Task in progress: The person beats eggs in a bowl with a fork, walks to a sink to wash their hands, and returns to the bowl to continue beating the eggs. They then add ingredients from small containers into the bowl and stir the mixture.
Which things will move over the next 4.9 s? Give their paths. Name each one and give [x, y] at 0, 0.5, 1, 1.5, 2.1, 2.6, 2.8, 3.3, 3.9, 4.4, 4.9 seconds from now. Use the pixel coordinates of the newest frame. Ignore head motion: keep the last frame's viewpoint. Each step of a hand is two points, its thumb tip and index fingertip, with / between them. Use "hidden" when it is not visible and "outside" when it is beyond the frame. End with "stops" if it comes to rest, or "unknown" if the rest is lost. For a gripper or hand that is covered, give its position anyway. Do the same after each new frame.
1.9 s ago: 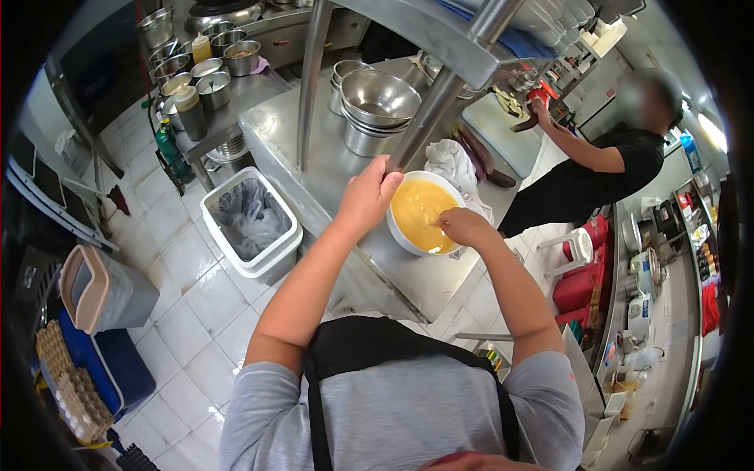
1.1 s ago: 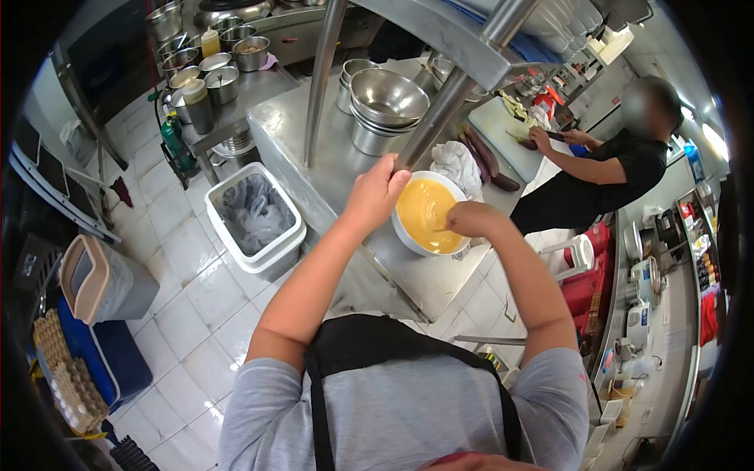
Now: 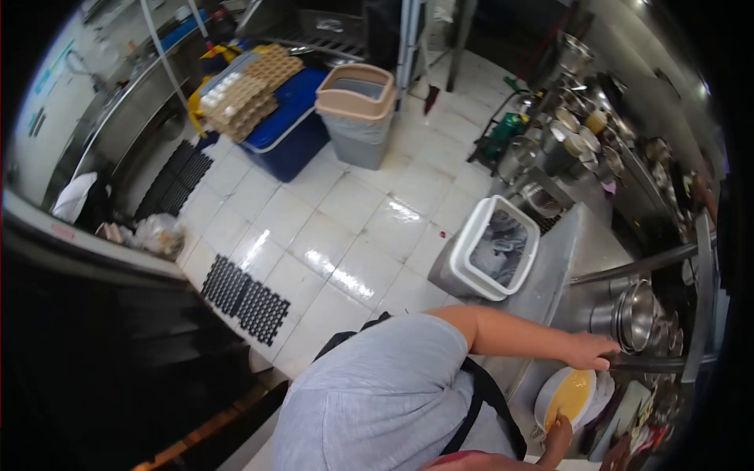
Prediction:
left hand: [602, 364]/[612, 350] [295, 254]/[289, 250] [190, 232]/[190, 229] [174, 257]/[178, 267] [138, 194]/[141, 202] [121, 105]/[124, 108] [119, 90]/[122, 91] [139, 68]/[142, 70] [134, 65]/[139, 66] stops
right hand: [558, 423]/[560, 415] [514, 392]/[518, 373] [344, 241]/[348, 234] [230, 117]/[231, 114] [169, 96]/[171, 96] [172, 68]/[173, 66] [152, 63]/[154, 62] [155, 57]/[158, 56] [133, 65]/[134, 66] [130, 63]/[132, 64] [132, 71]/[134, 71]

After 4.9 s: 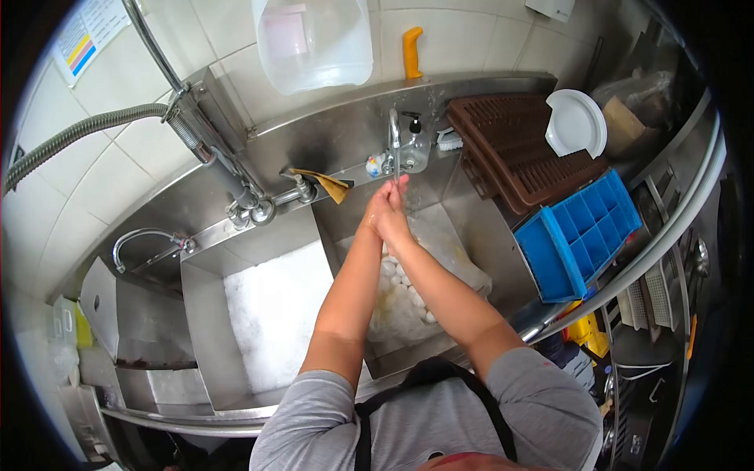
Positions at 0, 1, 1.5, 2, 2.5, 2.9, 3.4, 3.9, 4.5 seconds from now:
left hand: [390, 181]/[403, 183] [385, 194]/[400, 188] [380, 240]/[394, 253] [545, 273]/[548, 275] outside unknown
right hand: [387, 191]/[389, 186] [383, 209]/[385, 199] [407, 225]/[404, 206] [544, 323]/[555, 292] outside unknown

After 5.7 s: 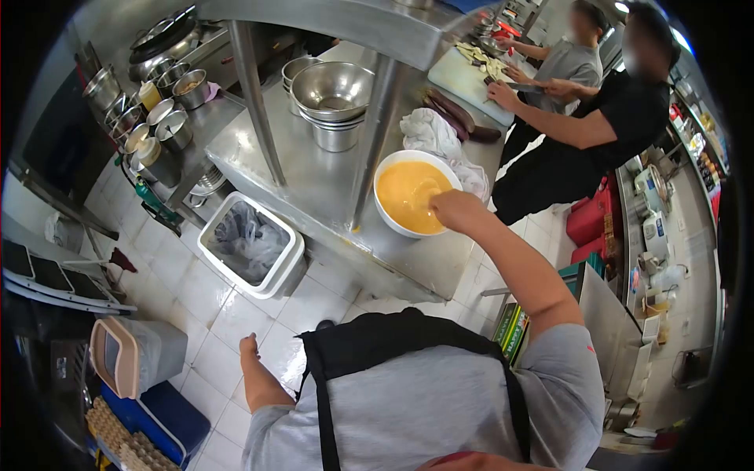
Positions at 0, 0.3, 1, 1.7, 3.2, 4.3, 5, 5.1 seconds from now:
left hand: [253, 333]/[251, 339] [253, 335]/[249, 339] [248, 334]/[244, 338] [251, 345]/[247, 349] [248, 349]/[247, 352] [242, 340]/[243, 347] stops

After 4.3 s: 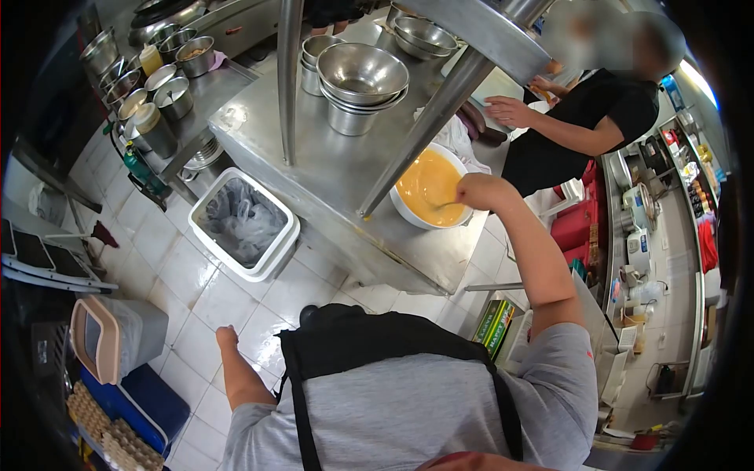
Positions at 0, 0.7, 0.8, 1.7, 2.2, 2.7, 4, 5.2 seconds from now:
metal fork: [445, 205] [432, 197] [442, 196] [434, 204] [439, 199] [442, 190] [438, 197] [447, 200]
right hand: [462, 195]/[458, 195] [447, 201]/[444, 202] [458, 197]/[452, 198] [454, 199]/[448, 199] [451, 202]/[447, 202] [450, 198]/[446, 198] [452, 200]/[451, 201] [456, 194]/[454, 197]

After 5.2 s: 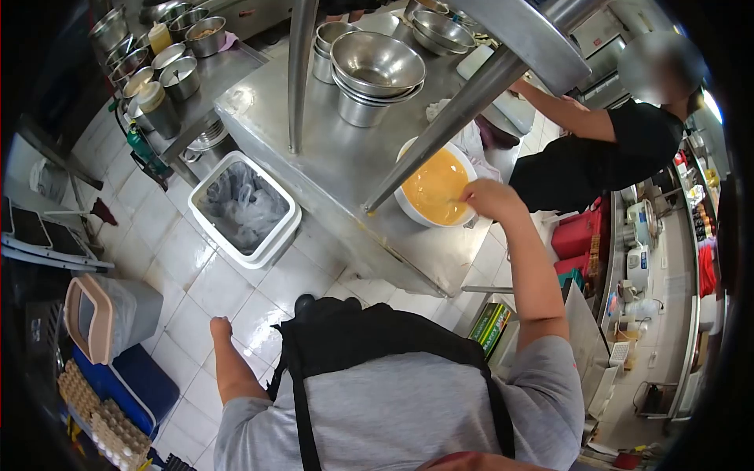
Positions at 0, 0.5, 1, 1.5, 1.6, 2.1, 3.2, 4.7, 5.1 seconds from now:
metal fork: [455, 201] [458, 188] [471, 186] [446, 203] [451, 207] [438, 207] [464, 192] [442, 208] [455, 191]
left hand: [224, 316]/[223, 323] [369, 262]/[375, 226] [441, 223]/[447, 178] outside outside [236, 286]/[243, 239] [439, 218]/[433, 165] [252, 271]/[270, 210] [230, 242]/[233, 229]
right hand: [464, 197]/[462, 199] [483, 204]/[475, 199] [506, 215]/[499, 211] [464, 209]/[459, 210] [470, 204]/[466, 205] [456, 207]/[451, 206] [491, 217]/[484, 210] [458, 213]/[456, 213] [463, 202]/[461, 201]

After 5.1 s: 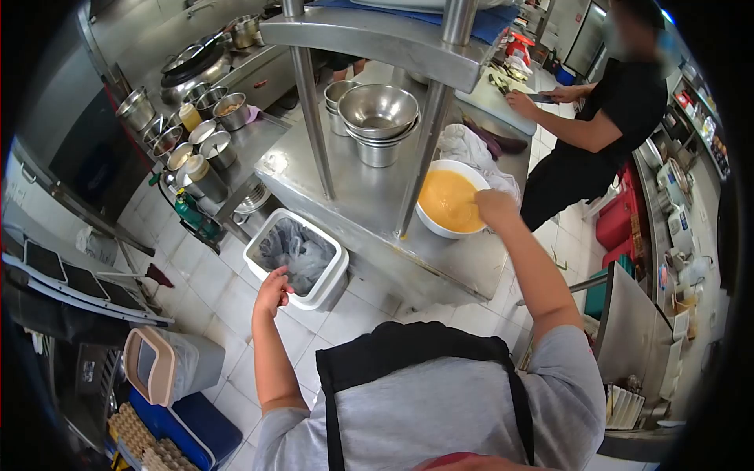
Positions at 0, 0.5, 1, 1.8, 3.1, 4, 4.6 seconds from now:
metal fork: [469, 201] [474, 207] [469, 218] [458, 196] [467, 206] [464, 211] [465, 218]
left hand: [285, 278]/[286, 269] [294, 332]/[296, 338] [296, 333]/[297, 337] [295, 340]/[296, 344] [299, 343]/[300, 346] stops

